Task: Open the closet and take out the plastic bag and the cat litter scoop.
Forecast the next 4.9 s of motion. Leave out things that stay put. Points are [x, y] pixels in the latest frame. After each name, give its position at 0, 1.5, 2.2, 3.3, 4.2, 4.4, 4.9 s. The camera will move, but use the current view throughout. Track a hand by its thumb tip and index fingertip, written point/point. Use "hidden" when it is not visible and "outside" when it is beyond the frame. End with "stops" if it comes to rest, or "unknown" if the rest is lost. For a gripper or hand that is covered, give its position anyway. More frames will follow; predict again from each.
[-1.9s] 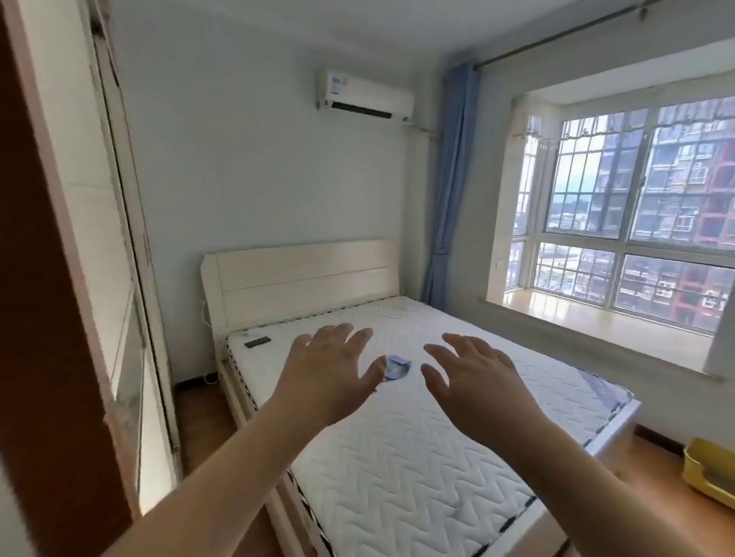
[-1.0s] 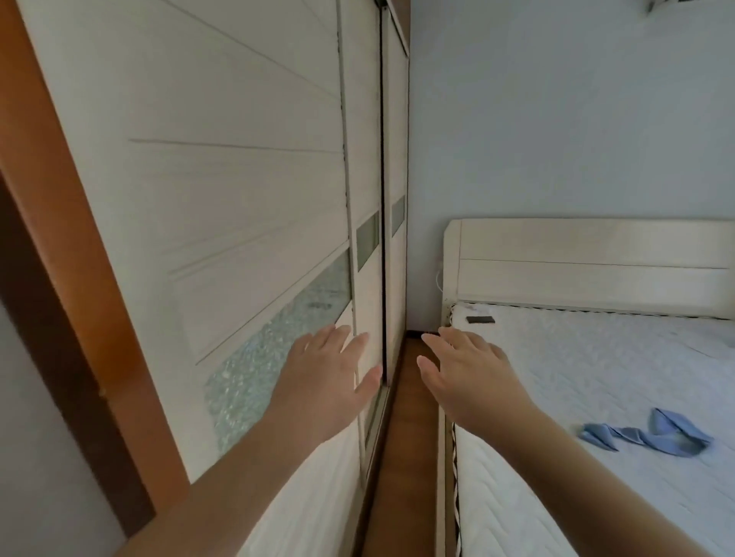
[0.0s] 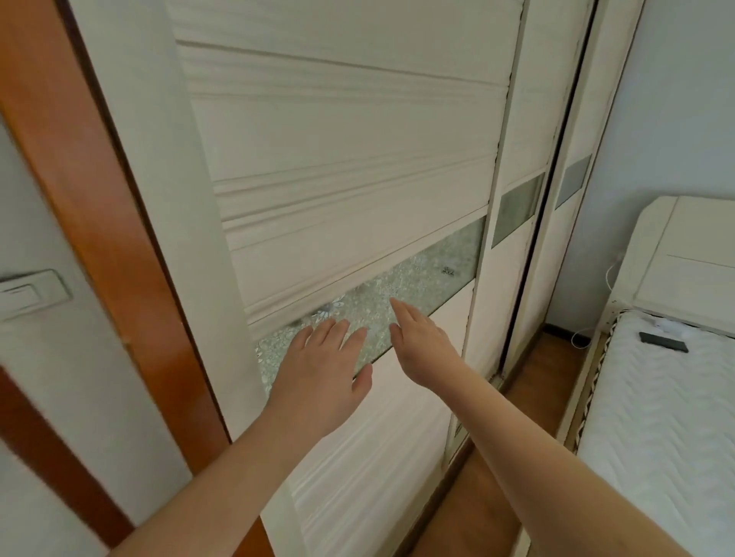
white sliding closet door: [379, 247] [440, 231] [439, 225] [501, 203] [500, 213] stops
left hand: [363, 367]/[350, 348] [342, 380]/[319, 322] [367, 362]/[335, 318] [411, 313]/[403, 269] [373, 388]/[357, 356] [356, 427]/[342, 398] [332, 490]/[320, 450]
right hand: [392, 322]/[394, 296] [337, 232]/[365, 186] [320, 235]/[358, 172] [445, 194]/[466, 158] [408, 343]/[406, 325] [394, 389]/[392, 365] [358, 465]/[358, 432]

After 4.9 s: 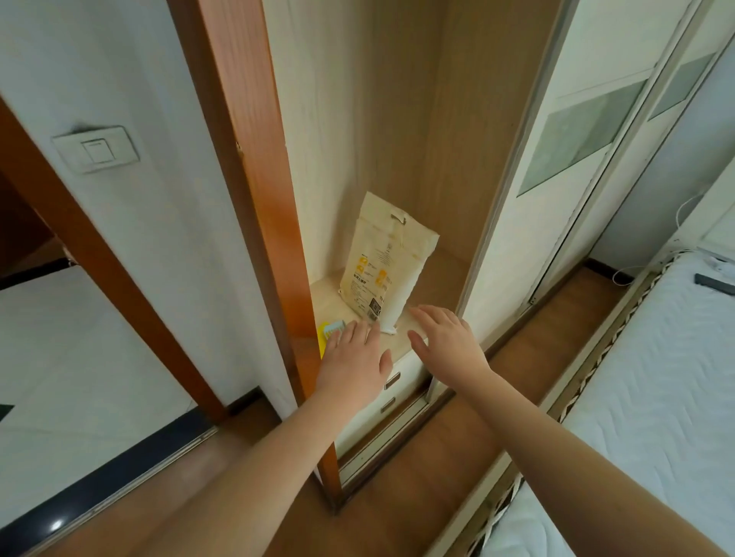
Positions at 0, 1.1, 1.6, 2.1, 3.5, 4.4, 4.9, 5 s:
yellow plastic bag: [323, 336] [323, 336] [323, 336] [304, 350] [369, 297] [394, 342] [409, 361] [410, 349]
light blue cat litter scoop: [334, 328] [334, 328] [334, 328] [342, 338] [377, 295] [422, 328] [462, 345] [462, 340]
left hand: [387, 346]/[376, 315] [363, 335]/[348, 316] [343, 328]/[325, 319] [313, 356]/[295, 343] [366, 303]/[351, 285] [385, 339]/[387, 312] [384, 342]/[397, 322] [387, 335]/[400, 314]
right hand: [410, 331]/[411, 306] [377, 303]/[371, 291] [355, 321]/[352, 317] [347, 351]/[353, 350] [387, 303]/[383, 313] [413, 339]/[405, 350] [456, 362]/[438, 370] [454, 358]/[435, 364]

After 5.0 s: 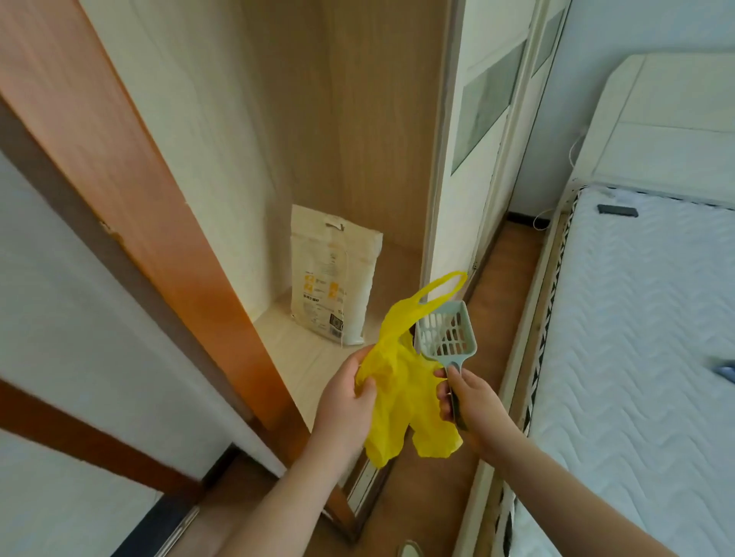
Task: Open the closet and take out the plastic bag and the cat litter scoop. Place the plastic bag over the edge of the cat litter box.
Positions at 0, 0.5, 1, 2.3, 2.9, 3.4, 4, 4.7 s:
yellow plastic bag: [404, 379] [409, 394] outside hidden hidden hidden hidden hidden
light blue cat litter scoop: [448, 345] [472, 380] outside hidden hidden hidden hidden hidden
left hand: [374, 371]/[381, 343] [381, 385]/[385, 357] outside unknown
right hand: [447, 367]/[429, 379] [470, 413]/[445, 417] outside unknown

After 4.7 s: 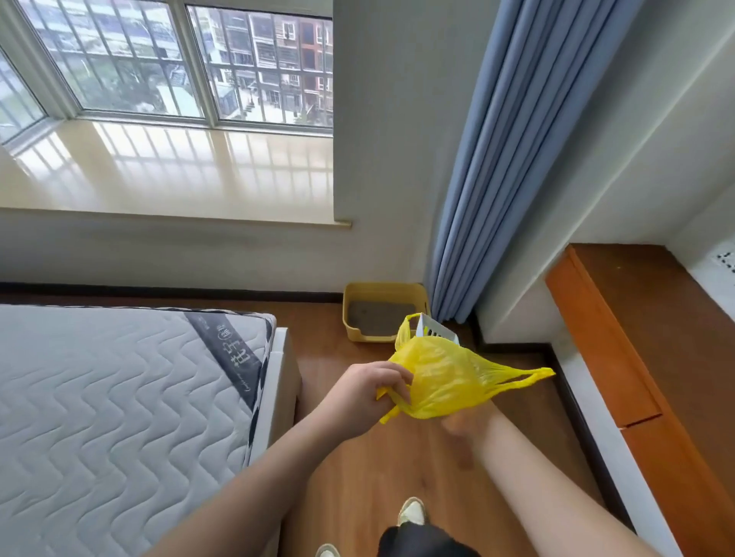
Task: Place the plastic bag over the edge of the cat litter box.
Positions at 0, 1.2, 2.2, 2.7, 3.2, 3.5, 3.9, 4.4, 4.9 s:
yellow plastic bag: [442, 377] [406, 259] [399, 268] [399, 266] [405, 271] [407, 276] [407, 284] [398, 290] [396, 294]
light blue cat litter scoop: hidden [473, 240] [417, 220] [426, 220] [457, 234] [447, 228] [442, 228] [424, 251] [438, 247]
left hand: [385, 398]/[405, 400] [363, 259]/[364, 260] [386, 250]/[398, 239] [363, 246]/[374, 235] [334, 251]/[349, 248] [374, 278]/[378, 263] [386, 275]/[390, 261] [380, 277]/[380, 256] [355, 264]/[362, 265]

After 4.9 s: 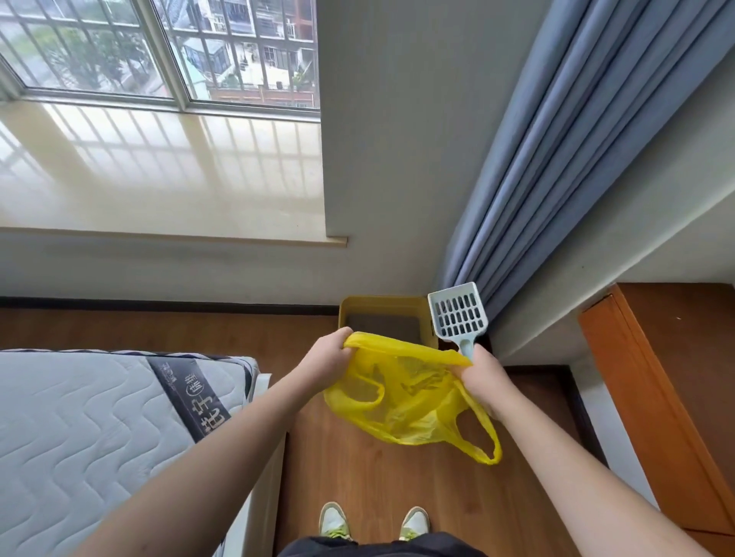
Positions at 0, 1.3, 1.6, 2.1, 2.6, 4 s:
yellow plastic bag: [402, 390] [394, 407] [414, 380] [421, 339] [401, 349] [380, 376]
light blue cat litter scoop: [459, 322] [452, 332] [474, 335] [454, 318] [430, 330] [412, 364]
left hand: [347, 346]/[356, 345] [354, 355]/[358, 371] [363, 358]/[365, 363] [362, 365]/[377, 346] [365, 373]/[378, 354] [362, 377]/[362, 370]
right hand: [445, 363]/[453, 364] [443, 371]/[439, 372] [450, 373]/[455, 374] [443, 344]/[445, 344] [422, 355]/[427, 354] [412, 377]/[416, 376]

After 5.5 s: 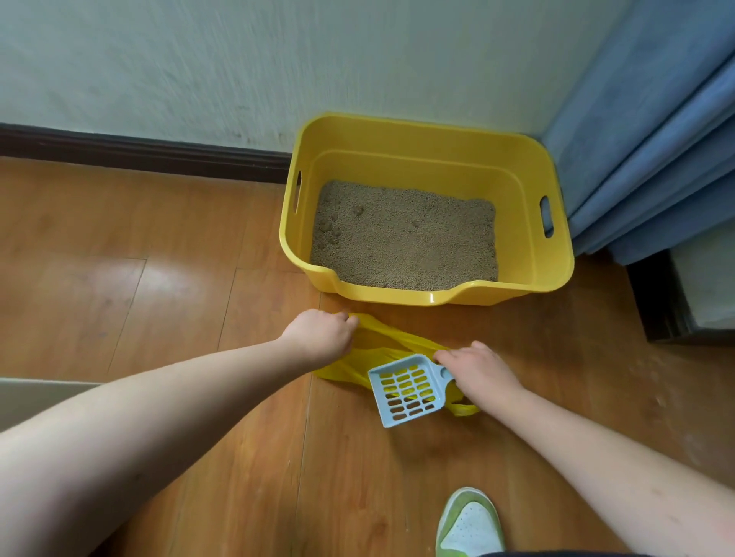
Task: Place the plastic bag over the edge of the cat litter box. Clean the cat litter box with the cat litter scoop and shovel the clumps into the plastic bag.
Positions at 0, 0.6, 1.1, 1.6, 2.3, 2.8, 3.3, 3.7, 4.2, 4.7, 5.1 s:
yellow plastic bag: [377, 354] [371, 349] [394, 342] stops
light blue cat litter scoop: [413, 388] [419, 370] [409, 321] [476, 223] [438, 237] [410, 228] [423, 208] [431, 221] [417, 224] [389, 355] [388, 341]
left hand: [348, 331]/[343, 324] [333, 365]/[347, 301] [367, 327]/[351, 322] [337, 231]/[312, 183] [335, 236]/[326, 194] stops
right hand: [455, 365]/[436, 352] [461, 377]/[443, 343] [447, 330]/[437, 310] [489, 240]/[501, 247] [451, 243]/[460, 249] [417, 236]/[423, 240] [440, 228]/[441, 227] [455, 239]/[454, 235] [454, 252]/[443, 236] [423, 369]/[422, 364] [424, 348]/[427, 364]

